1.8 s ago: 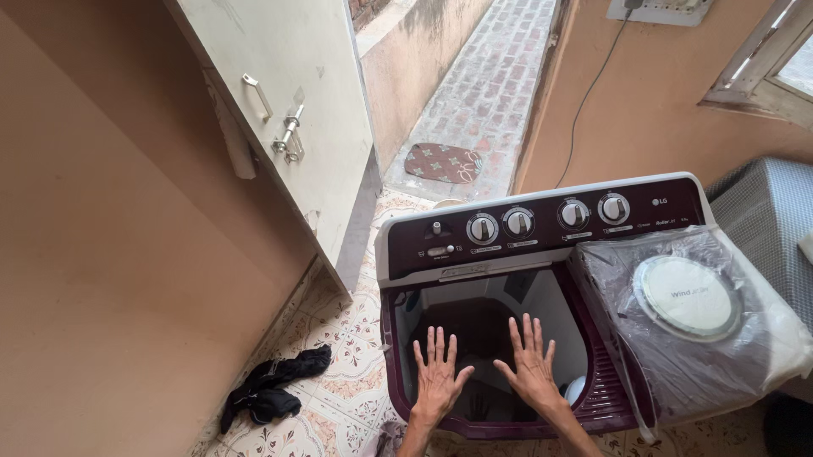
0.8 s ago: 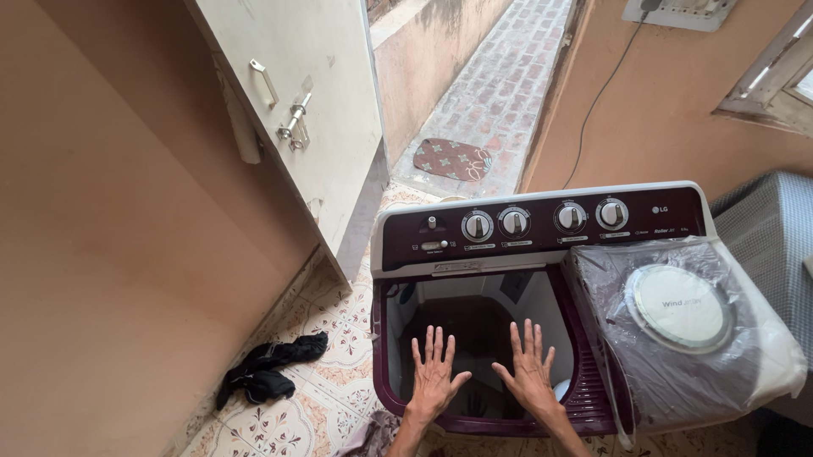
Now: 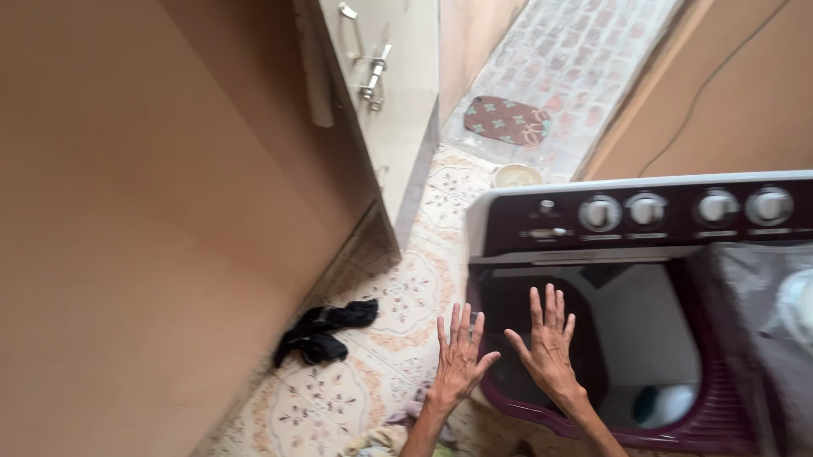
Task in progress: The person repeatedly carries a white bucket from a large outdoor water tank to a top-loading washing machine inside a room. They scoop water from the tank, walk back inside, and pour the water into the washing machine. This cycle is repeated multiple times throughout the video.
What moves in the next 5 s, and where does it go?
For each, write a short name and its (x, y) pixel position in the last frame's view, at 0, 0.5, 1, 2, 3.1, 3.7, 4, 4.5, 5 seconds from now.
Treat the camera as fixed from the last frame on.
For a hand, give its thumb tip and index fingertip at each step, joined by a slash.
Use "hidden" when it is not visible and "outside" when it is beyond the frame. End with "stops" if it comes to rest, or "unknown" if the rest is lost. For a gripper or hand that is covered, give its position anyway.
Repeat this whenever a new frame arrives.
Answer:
white plastic bucket: (516, 176) (516, 176) (516, 176) (516, 176) (516, 191) (522, 104) (557, 50) (602, 6) outside
left hand: (498, 355)/(480, 312) (426, 316)/(410, 273) (462, 220)/(458, 182) (505, 156)/(508, 141) (500, 182)/(497, 176) (505, 97)/(502, 91) (532, 43)/(527, 44) outside outside
right hand: (507, 333)/(534, 291) (432, 296)/(455, 253) (478, 203)/(511, 168) (548, 163)/(576, 142) (531, 220)/(552, 222) (545, 110)/(565, 113) (584, 50)/(586, 68) (619, 10)/(621, 16) outside

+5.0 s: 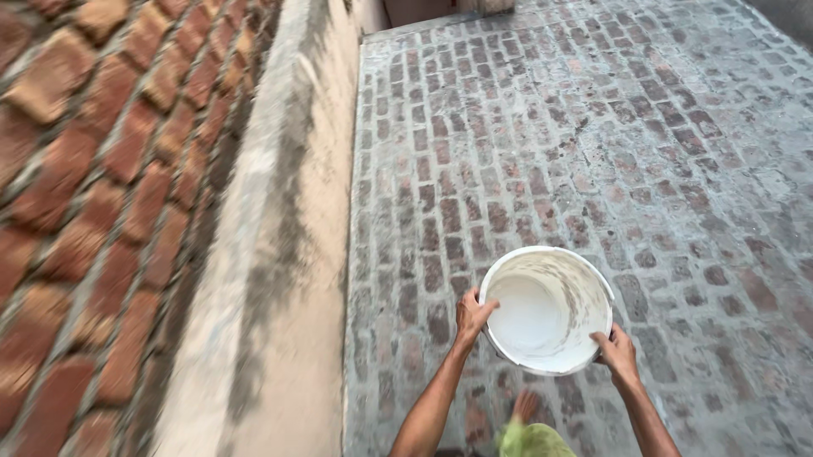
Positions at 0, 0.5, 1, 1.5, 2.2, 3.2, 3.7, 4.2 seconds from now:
white plastic bucket: (546, 310) (570, 163) (625, 67) outside outside outside outside outside
left hand: (498, 304)/(485, 299) (536, 157)/(528, 162) (591, 57)/(585, 64) outside outside outside outside outside
right hand: (592, 329)/(595, 320) (613, 163)/(615, 159) (659, 60)/(666, 56) outside outside outside outside outside

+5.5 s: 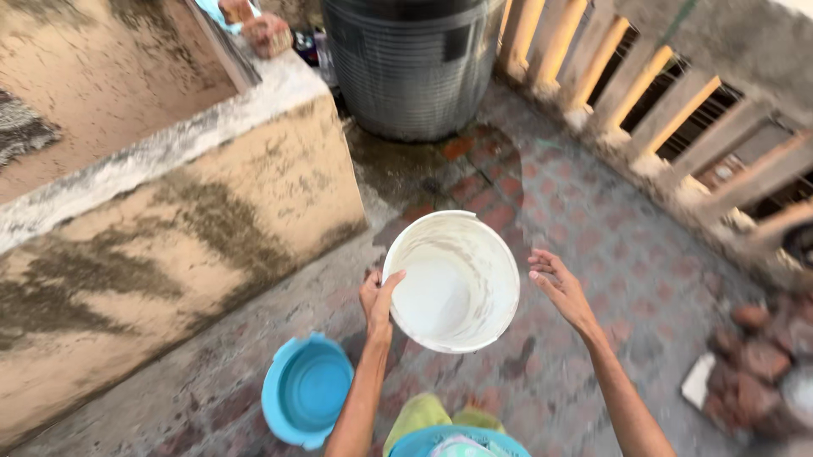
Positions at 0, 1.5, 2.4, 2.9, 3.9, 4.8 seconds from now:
white plastic bucket: (451, 282) outside outside outside outside outside
left hand: (402, 272)/(393, 281) outside outside outside outside/(422, 10) outside
right hand: (533, 275)/(535, 250) outside unknown

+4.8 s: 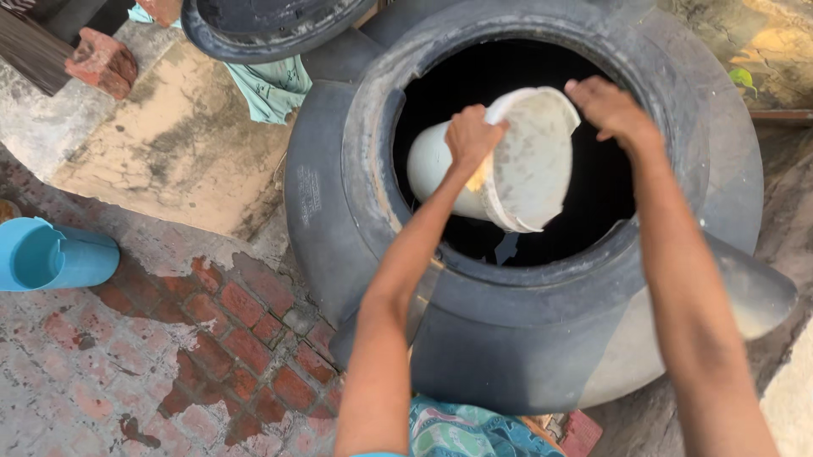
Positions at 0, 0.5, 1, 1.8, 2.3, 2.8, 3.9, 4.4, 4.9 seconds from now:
white plastic bucket: (498, 163) (447, 125) (463, 145) (487, 168) (539, 131) (363, 259) outside outside outside
left hand: (508, 123)/(488, 123) (465, 157)/(466, 147) (478, 174)/(475, 163) (446, 153)/(441, 155) (464, 134)/(462, 141) (198, 281)/(246, 279) outside outside outside
right hand: (572, 84)/(578, 93) (523, 132)/(526, 147) (528, 178)/(520, 202) (540, 149)/(535, 171) (617, 125)/(608, 119) unknown

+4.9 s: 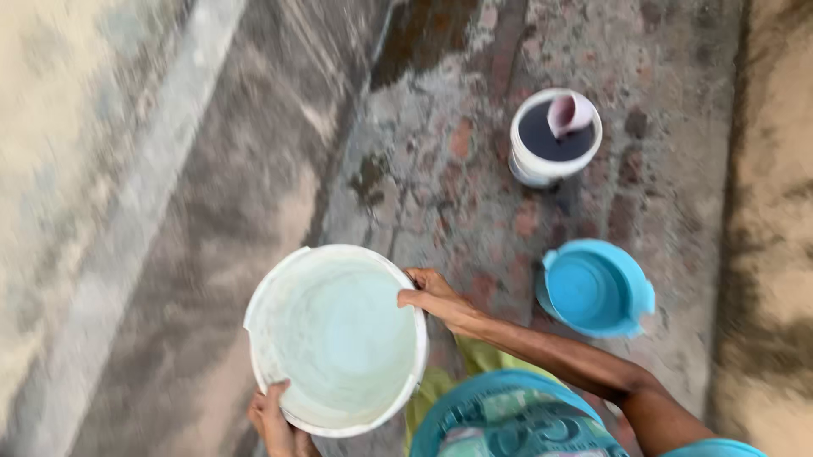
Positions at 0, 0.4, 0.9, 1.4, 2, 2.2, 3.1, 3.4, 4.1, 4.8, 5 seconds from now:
white plastic bucket: (337, 339) (350, 104) outside outside outside outside outside outside outside outside outside
left hand: (285, 381)/(284, 372) (299, 134)/(298, 135) outside outside outside outside outside outside outside outside outside
right hand: (399, 299)/(396, 295) (409, 72)/(408, 78) outside outside outside outside outside outside outside outside outside

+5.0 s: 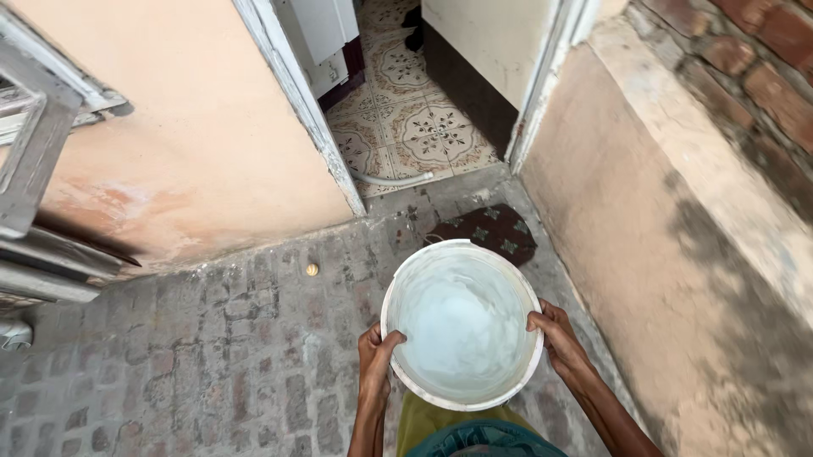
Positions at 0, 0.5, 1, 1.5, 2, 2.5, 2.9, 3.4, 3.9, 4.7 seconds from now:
white plastic bucket: (461, 325) (460, 146) (464, 31) outside outside outside outside outside outside outside
left hand: (402, 336)/(402, 332) (410, 149)/(411, 150) (424, 30)/(424, 35) outside outside outside outside outside outside outside
right hand: (528, 324)/(519, 314) (510, 143)/(505, 141) (506, 27)/(500, 33) outside outside outside outside outside outside outside

